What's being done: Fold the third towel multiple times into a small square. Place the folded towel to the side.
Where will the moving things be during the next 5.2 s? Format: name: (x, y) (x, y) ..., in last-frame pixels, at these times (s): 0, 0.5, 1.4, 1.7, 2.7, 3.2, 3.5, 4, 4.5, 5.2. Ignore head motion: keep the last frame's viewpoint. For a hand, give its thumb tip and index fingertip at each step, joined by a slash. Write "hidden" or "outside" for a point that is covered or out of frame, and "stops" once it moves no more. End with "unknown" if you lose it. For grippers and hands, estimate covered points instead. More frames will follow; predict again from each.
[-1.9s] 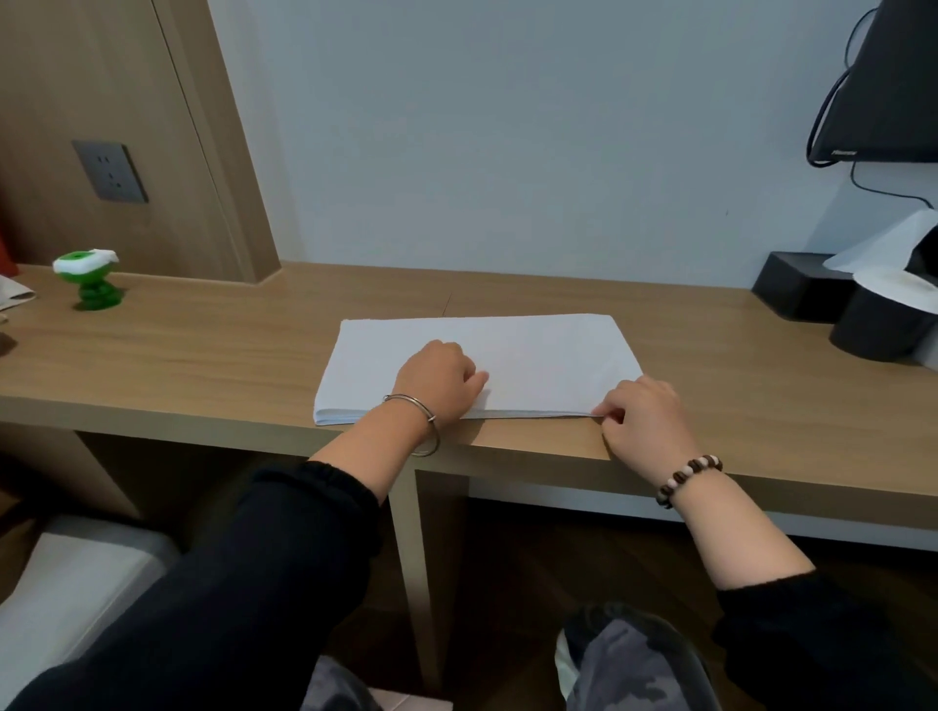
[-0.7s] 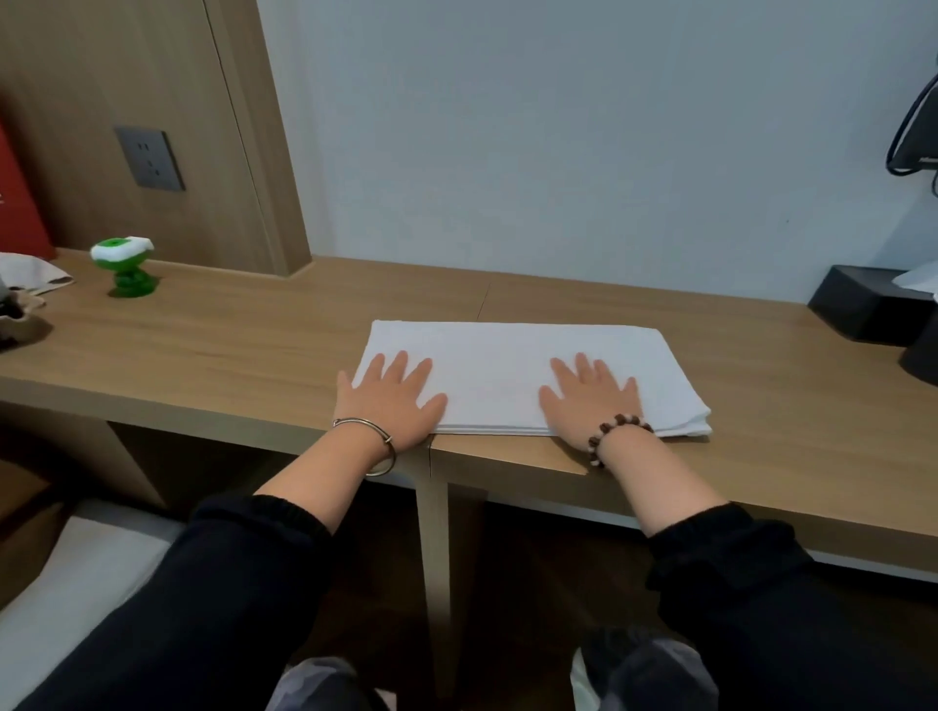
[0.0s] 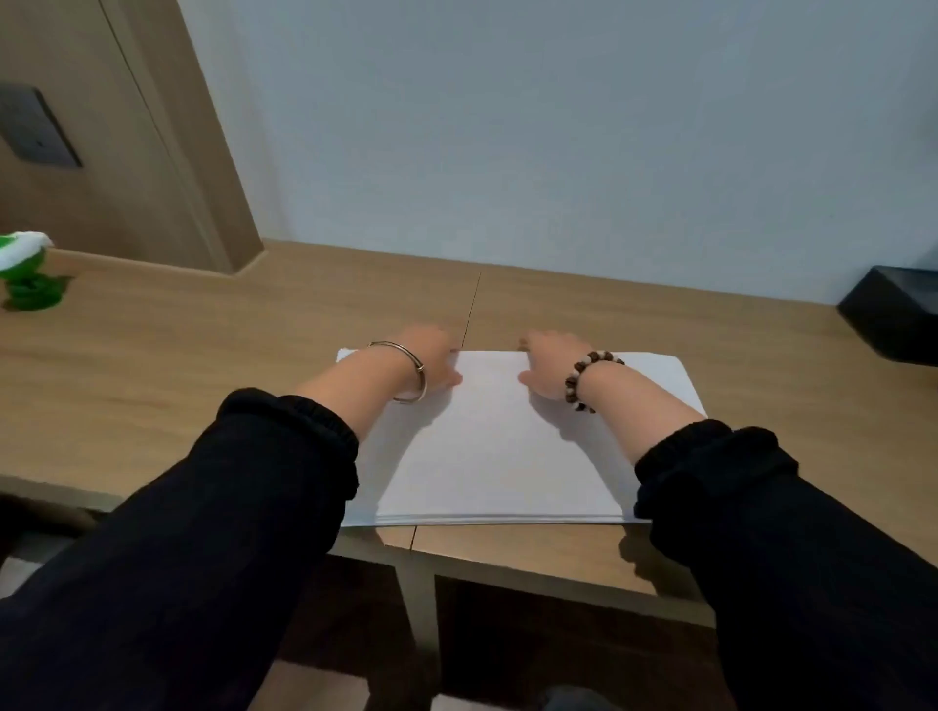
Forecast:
small folded white towel: (506, 437) (487, 428) hidden hidden hidden hidden hidden hidden hidden hidden
left hand: (455, 370)/(450, 350) (413, 379)/(404, 373) unknown
right hand: (520, 368)/(523, 343) (546, 375)/(557, 384) outside unknown

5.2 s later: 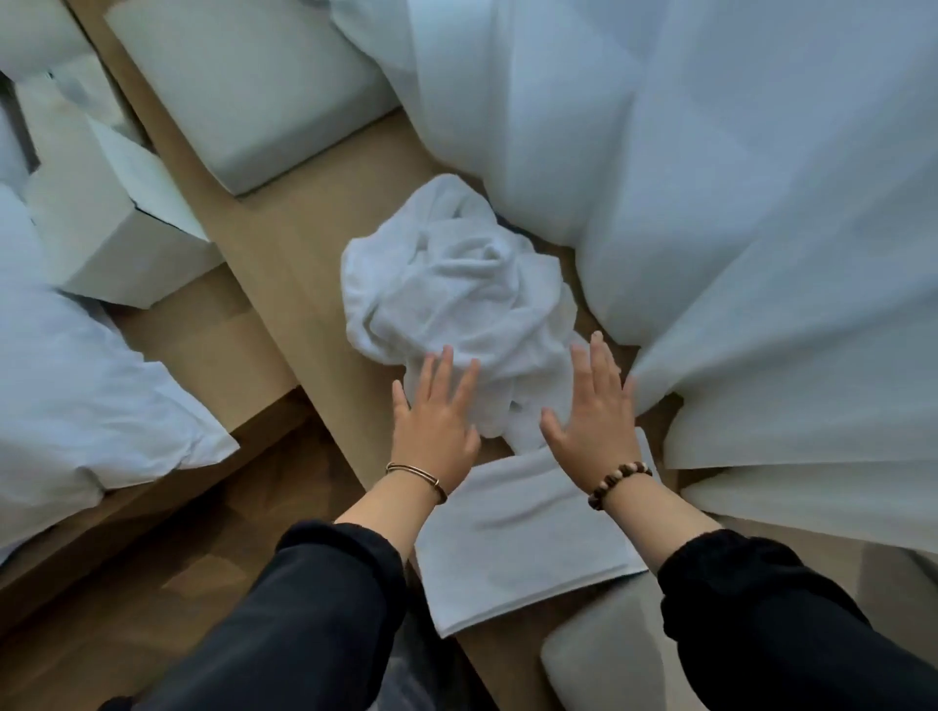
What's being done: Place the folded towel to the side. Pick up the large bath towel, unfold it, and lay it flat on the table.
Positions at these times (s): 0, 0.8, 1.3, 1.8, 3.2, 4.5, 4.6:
large white bath towel: (462, 301) (446, 284) (407, 184) outside hidden hidden hidden
left hand: (471, 422)/(472, 355) (413, 312)/(399, 278) (406, 166)/(411, 147) unknown
right hand: (543, 408)/(573, 343) (458, 312)/(500, 298) (431, 172)/(445, 157) unknown

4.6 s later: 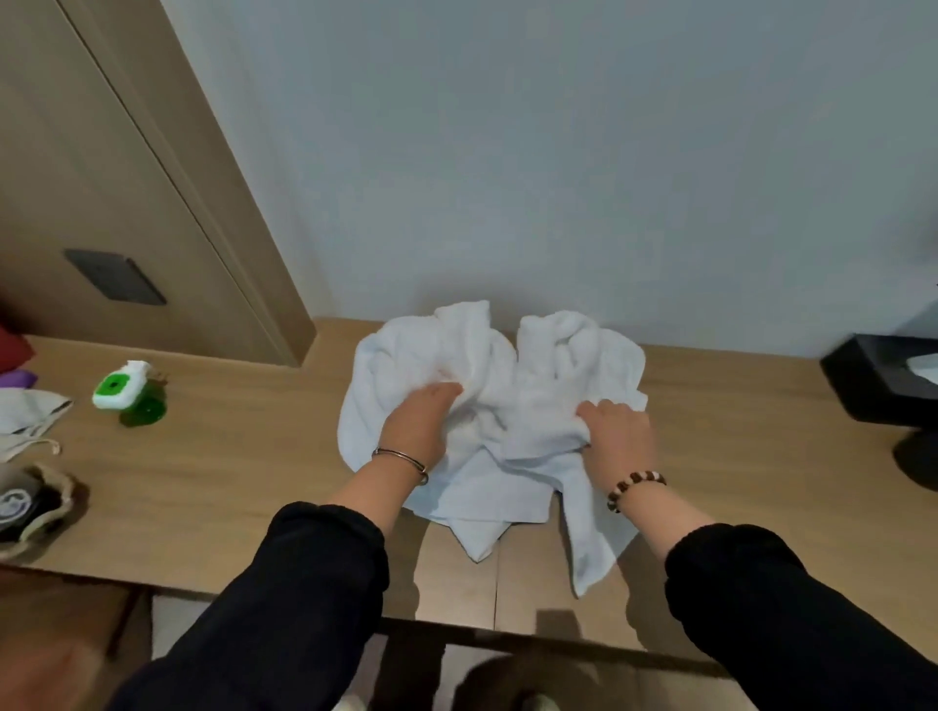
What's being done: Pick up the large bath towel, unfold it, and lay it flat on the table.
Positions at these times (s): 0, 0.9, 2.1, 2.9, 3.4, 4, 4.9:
large white bath towel: (498, 418) (518, 403) (530, 398) (476, 424) (446, 436) (437, 385) (442, 444)
left hand: (434, 417)/(455, 377) (471, 533)/(476, 434) (355, 451)/(341, 440) (375, 447)/(378, 444) (260, 412)/(275, 416) (164, 460)/(175, 459) (285, 514)/(284, 517)
right hand: (598, 435)/(582, 414) (509, 472)/(501, 391) (436, 418)/(456, 342) (408, 397)/(431, 387) (343, 379)/(366, 316) (461, 227)/(457, 240) (436, 435)/(427, 398)

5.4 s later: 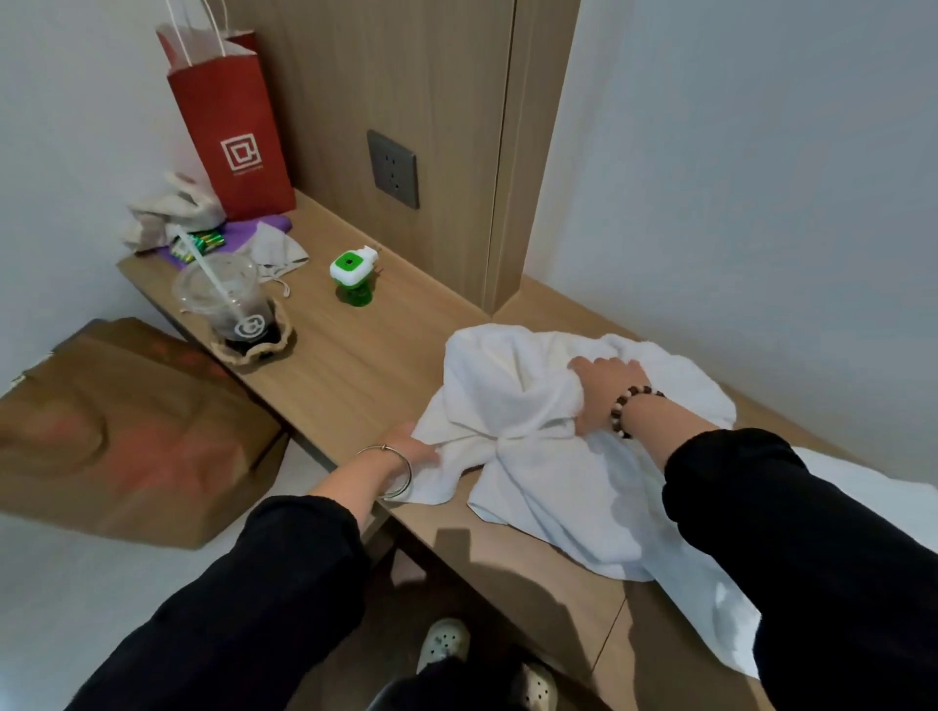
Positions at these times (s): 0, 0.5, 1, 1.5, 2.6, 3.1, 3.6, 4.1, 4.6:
large white bath towel: (594, 469) (640, 421) (584, 471) (592, 487) (603, 405) (668, 456) (694, 454) (718, 421) (776, 335)
left hand: (438, 455)/(435, 440) (413, 362)/(426, 368) (449, 415)/(407, 376) (425, 334)/(423, 361) (465, 233)/(490, 191) (565, 306)/(573, 315) (586, 355)/(594, 372) (692, 375)/(670, 287) (695, 179)/(703, 186)
right hand: (562, 424)/(574, 368) (608, 359)/(604, 324) (577, 430)/(579, 383) (607, 466)/(589, 446) (637, 344)/(629, 308) (680, 504)/(725, 443) (866, 342)/(859, 333) (910, 292)/(904, 267) outside

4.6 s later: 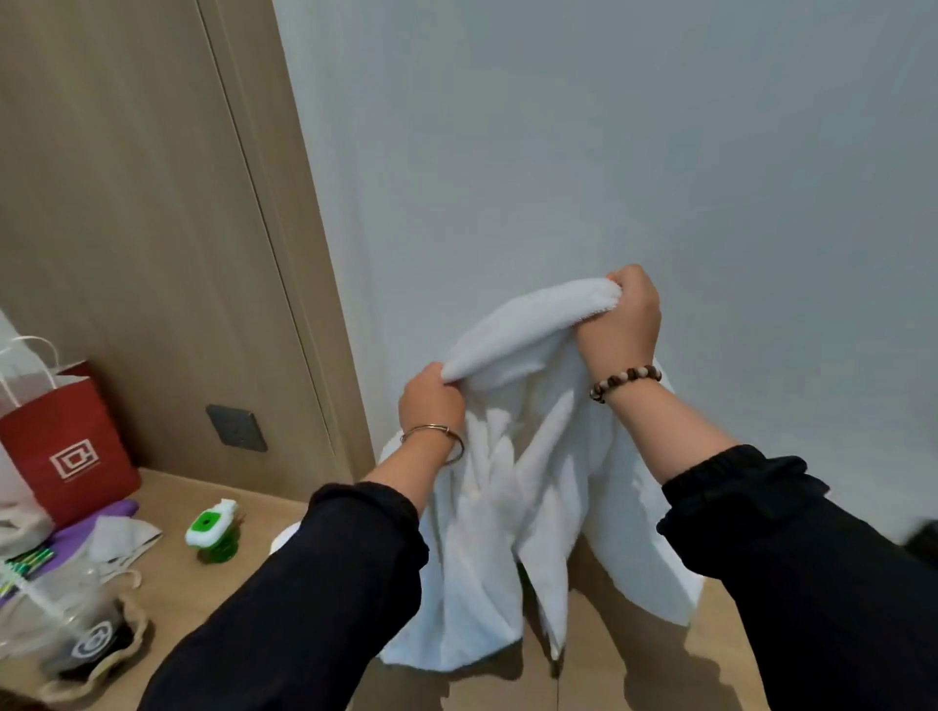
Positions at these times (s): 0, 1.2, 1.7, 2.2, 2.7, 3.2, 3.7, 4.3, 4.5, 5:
large white bath towel: (520, 462) (532, 525) (524, 533) (554, 498) (578, 537) (524, 571) (501, 576) (451, 556) (453, 550) (477, 642)
left hand: (438, 385)/(447, 386) (503, 604)/(489, 528) (452, 606)/(475, 536) (411, 457)/(420, 455) (426, 385)/(438, 373) (466, 577)/(472, 517) (323, 580)/(329, 561) (269, 654)/(240, 625) (278, 651)/(259, 642) (314, 610)/(320, 568)
right hand: (605, 300)/(601, 299) (566, 573)/(578, 490) (598, 545)/(587, 529) (665, 480)/(652, 479) (684, 434)/(659, 437) (570, 584)/(548, 570) (572, 570)/(570, 538) (514, 428)/(504, 425) (514, 425)/(505, 420) (496, 664)/(507, 665)

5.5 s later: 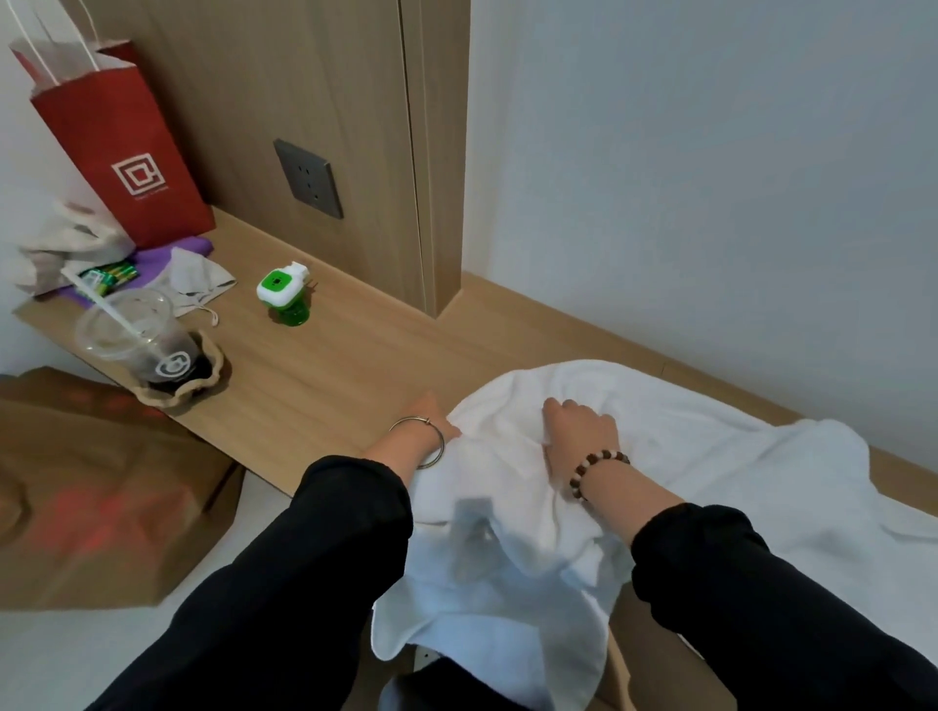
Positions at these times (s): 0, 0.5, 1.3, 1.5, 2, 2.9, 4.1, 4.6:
large white bath towel: (564, 506) (565, 391) (648, 436) (641, 412) (598, 450) (640, 488) (751, 449) (755, 323)
left hand: (459, 435)/(435, 410) (518, 484)/(515, 441) (494, 241)/(488, 246) (432, 122)/(409, 124) (563, 174)/(568, 175) (661, 407)/(638, 406) (675, 40)/(671, 65) outside
right hand: (554, 445)/(550, 412) (578, 356)/(596, 328) (739, 444)/(719, 424) (799, 293)/(774, 274) (622, 340)/(667, 289) (748, 500)/(738, 506) outside outside

